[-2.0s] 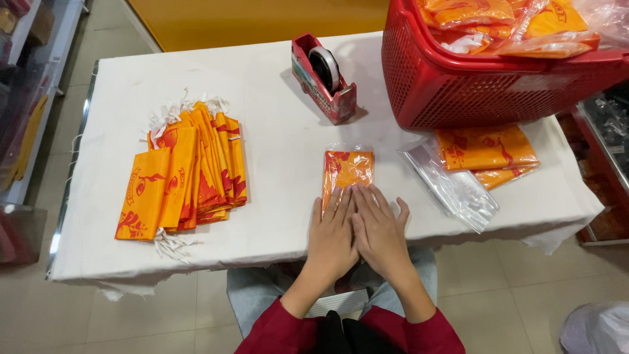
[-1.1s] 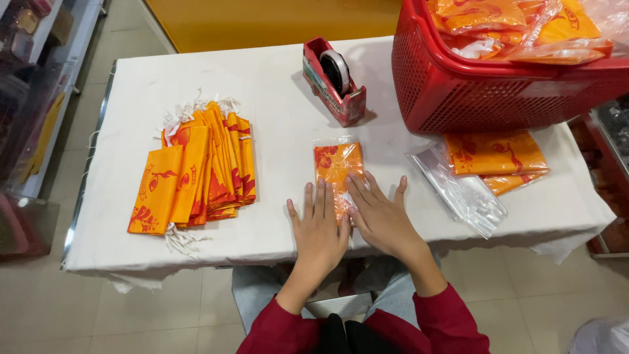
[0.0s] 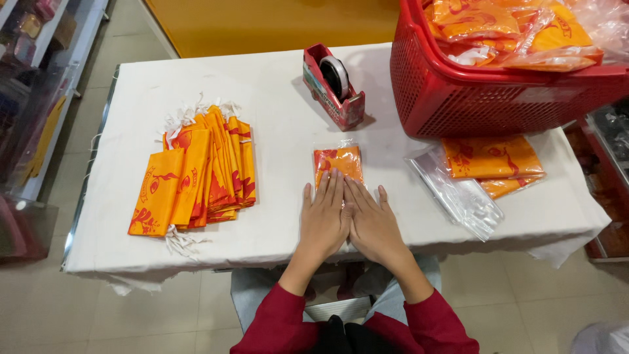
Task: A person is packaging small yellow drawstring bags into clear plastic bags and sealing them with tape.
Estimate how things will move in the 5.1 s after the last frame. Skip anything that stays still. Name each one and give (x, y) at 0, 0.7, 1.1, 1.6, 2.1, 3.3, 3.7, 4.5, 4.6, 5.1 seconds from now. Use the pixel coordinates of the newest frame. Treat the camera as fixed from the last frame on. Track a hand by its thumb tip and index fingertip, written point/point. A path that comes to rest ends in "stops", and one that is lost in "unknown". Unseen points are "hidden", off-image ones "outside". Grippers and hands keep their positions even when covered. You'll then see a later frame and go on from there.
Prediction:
piece of clear tape: hidden hidden hidden hidden hidden hidden hidden (353, 83) (358, 91) (359, 99)
left hand: (350, 200)/(342, 175) (346, 206)/(347, 181) (346, 207)/(348, 185) (348, 208)/(344, 176) (332, 203)/(329, 176) (351, 223)/(357, 197) stops
right hand: (347, 212)/(342, 185) (317, 175)/(314, 149) (319, 175)/(315, 150) (338, 186)/(338, 158) (355, 204)/(351, 178) (377, 178)/(375, 145) (361, 85)/(353, 95) (359, 78)/(360, 91) (364, 86)/(361, 98) (366, 104)/(362, 114)

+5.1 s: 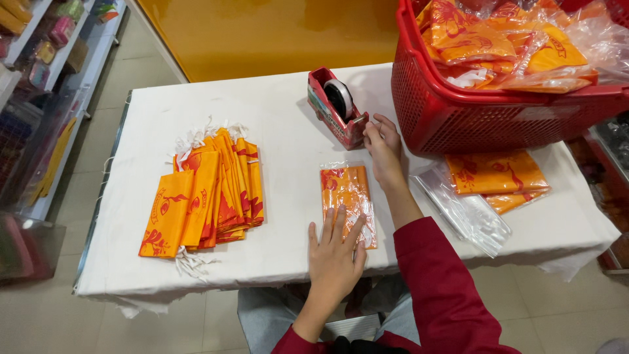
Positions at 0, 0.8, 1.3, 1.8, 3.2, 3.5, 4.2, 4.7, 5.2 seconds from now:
piece of clear tape: (362, 120) (361, 121) (374, 137) (350, 201) hidden hidden hidden hidden hidden
right hand: (369, 125)/(366, 134) (360, 127)/(361, 133) (370, 136)/(371, 139) (350, 198)/(355, 210) (344, 211)/(354, 206) (345, 211)/(353, 196) (372, 117)/(368, 115) (355, 109)/(355, 116) (358, 107)/(355, 113)

